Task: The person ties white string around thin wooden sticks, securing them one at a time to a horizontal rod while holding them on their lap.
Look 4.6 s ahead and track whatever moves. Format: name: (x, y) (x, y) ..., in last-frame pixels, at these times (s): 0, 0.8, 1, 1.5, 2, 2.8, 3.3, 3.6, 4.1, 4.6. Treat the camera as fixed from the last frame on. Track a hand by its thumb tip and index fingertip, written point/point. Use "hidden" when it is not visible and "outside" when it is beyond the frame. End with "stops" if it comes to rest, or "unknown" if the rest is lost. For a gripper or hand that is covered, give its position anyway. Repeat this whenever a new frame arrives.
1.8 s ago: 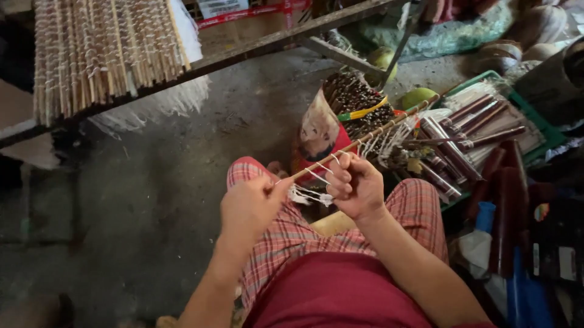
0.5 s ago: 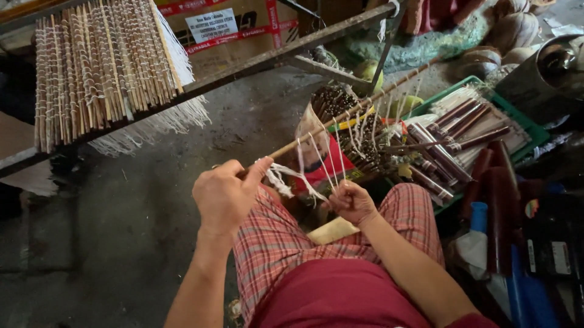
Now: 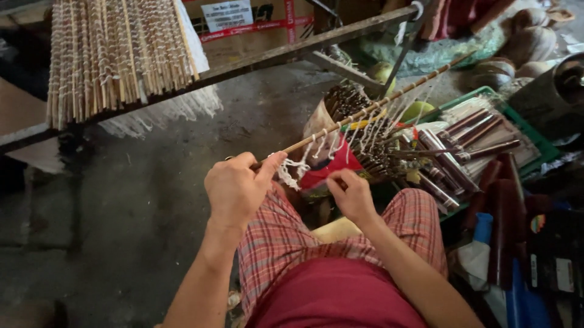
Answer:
wooden stick with spaced white strings: (360, 113) (363, 122) (370, 123) (373, 130) (372, 135) (371, 133) (368, 134) (363, 136) (368, 127) (368, 116)
small bundle of white strings: (287, 176) (295, 175) (297, 180) (298, 189) (301, 190) (294, 191) (293, 190) (292, 191) (291, 190) (285, 190)
left hand: (285, 157)/(256, 180) (291, 163)/(271, 183) (291, 170)/(276, 187) (290, 171)/(278, 188) (298, 175)/(279, 190) (301, 178)/(280, 188) (301, 177)/(279, 190) (299, 175)/(280, 188) (289, 172)/(277, 179) (279, 168)/(271, 172)
right hand: (326, 183)/(326, 179) (320, 218)/(322, 218) (300, 174)/(300, 176) (312, 172)/(308, 173) (318, 166)/(316, 178) (320, 168)/(317, 167) (308, 173)/(309, 178) (314, 175)/(312, 178) (321, 179)/(313, 186) (329, 218)/(335, 215)

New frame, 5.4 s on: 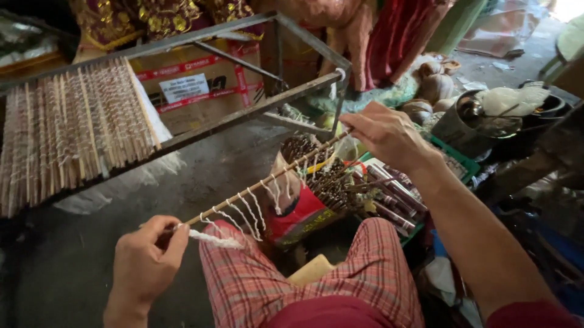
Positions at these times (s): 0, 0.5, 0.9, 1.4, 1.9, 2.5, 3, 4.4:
wooden stick with spaced white strings: (269, 179) (261, 181) (259, 182) (248, 192) (267, 180) (289, 165) (305, 158) (134, 58)
small bundle of white strings: (214, 240) (193, 232) (188, 235) (172, 248) (204, 274) (238, 301) stops
left hand: (184, 229)/(183, 229) (157, 227)/(146, 224) (157, 225)/(133, 233) (126, 233)/(132, 239) (200, 294)/(197, 301) (215, 205)/(191, 223) (214, 214)/(213, 219) (134, 83)/(137, 99)
right hand: (351, 135)/(342, 117) (388, 145)/(356, 136) (394, 152)/(364, 138) unknown

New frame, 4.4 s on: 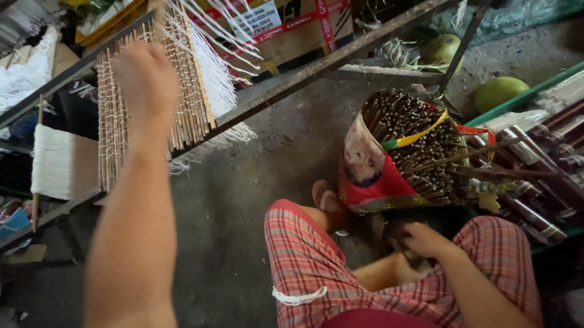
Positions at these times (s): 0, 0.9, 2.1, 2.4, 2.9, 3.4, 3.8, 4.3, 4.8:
wooden stick with spaced white strings: (160, 20) (196, 54) (195, 54) hidden hidden hidden hidden hidden hidden
thin brown wooden stick: (461, 156) (461, 156) (461, 156) (461, 156) (461, 156) (461, 156) (461, 156) (436, 148) (470, 214)
left hand: (166, 55)/(175, 75) (206, 96)/(205, 104) (214, 104)/(209, 103) (216, 97)/(204, 96) (308, 200)/(290, 191) (285, 201)/(276, 193) (298, 200)/(288, 199) (295, 200)/(287, 202) (319, 221)/(329, 207)
right hand: (402, 240)/(395, 236) (402, 236)/(395, 232) (405, 235)/(397, 231) (403, 234)/(396, 230) (418, 238)/(405, 234) (392, 220)/(389, 216) (412, 202)/(411, 200) (440, 152)/(437, 148) outside

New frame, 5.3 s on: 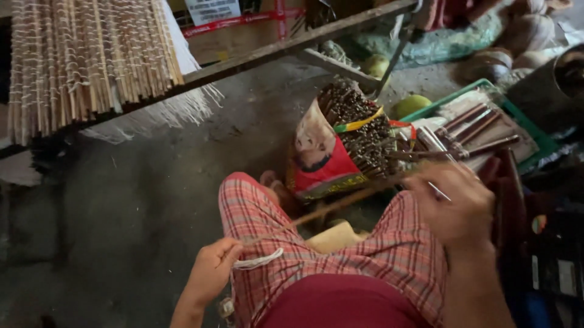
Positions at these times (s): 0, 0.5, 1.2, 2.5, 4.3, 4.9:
small bundle of white strings: (258, 261) (258, 261) (227, 231) (241, 245) (298, 206) (395, 176)
thin brown wooden stick: (351, 199) (319, 184) (308, 221) (261, 236) (306, 122) hidden
left hand: (241, 243)/(244, 256) (253, 254)/(241, 228) (227, 238)/(231, 229) (270, 246)/(265, 264) unknown
right hand: (402, 178)/(415, 184) (393, 191)/(390, 189) (387, 214)/(379, 213) (333, 227)/(332, 226) (352, 200)/(348, 186) (430, 192)/(421, 177)

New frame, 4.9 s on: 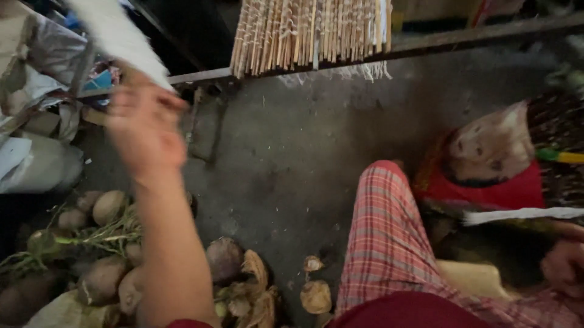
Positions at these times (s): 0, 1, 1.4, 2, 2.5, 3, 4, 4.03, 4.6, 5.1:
small bundle of white strings: (520, 215) (482, 224) (517, 246) (480, 231) (497, 237) (528, 245) (515, 245) (516, 245) (511, 245) (502, 244)
thin brown wooden stick: hidden (466, 111) (479, 124) (440, 129) (449, 128) (479, 107) (458, 123) (458, 123) (452, 127) (445, 140)
stick densely loaded with white strings: (119, 41) (389, 186) (406, 207) (414, 248) (415, 246) (435, 254) (426, 255) (427, 255) (425, 254) (422, 250)
bunch of white string loops: hidden hidden hidden hidden hidden (358, 222) (322, 218) (323, 218) (324, 213) (325, 211)
left hand: (148, 88)/(146, 84) (445, 250)/(447, 247) (297, 164)/(309, 147) (339, 208)/(343, 188) (337, 214)/(336, 188) (361, 230)/(355, 192) (335, 221)/(326, 186) (337, 221)/(327, 184) (347, 218)/(344, 201) (348, 216)/(313, 183)
right hand: (570, 248)/(559, 226) (496, 262)/(477, 260) (547, 286)/(518, 271) (500, 273)/(488, 262) (511, 276)/(495, 264) (542, 288)/(523, 267) (531, 285)/(515, 265) (531, 285)/(515, 264) (527, 285)/(508, 265) (519, 281)/(508, 266)

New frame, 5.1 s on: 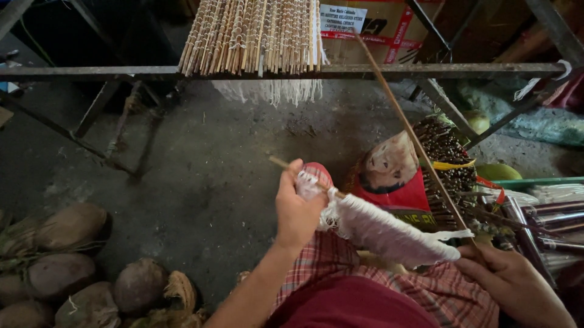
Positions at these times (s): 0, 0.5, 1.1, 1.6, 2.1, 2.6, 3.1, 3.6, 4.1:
small bundle of white strings: (451, 235) (466, 231) (454, 233) (455, 235) (453, 239) (414, 260) (419, 260) stops
thin brown wooden stick: (416, 143) (444, 121) (423, 129) (424, 127) (415, 132) (351, 200) (355, 200) (353, 202) (359, 202)
stick densely loaded with white strings: (388, 230) (395, 219) (387, 226) (391, 228) (392, 236) (365, 267) (368, 265) stops
bunch of white string loops: (308, 187) (328, 170) (318, 184) (312, 180) (288, 187) (270, 178) (277, 170) (276, 170) (285, 174)
left hand: (329, 192)/(301, 161) (329, 191)/(327, 187) (319, 174)/(269, 145) (300, 168)/(266, 143) (266, 159)/(264, 155) (248, 143)/(257, 155) (251, 127)/(258, 126) (249, 126)/(257, 127) (256, 132)/(266, 130)
right hand: (461, 265)/(454, 254) (470, 262)/(464, 247) (461, 263)/(451, 250) (461, 264)/(452, 250) (462, 268)/(455, 256) (436, 282)/(426, 280) (439, 280)/(420, 270) (437, 280)/(421, 275) (438, 278)/(423, 274)

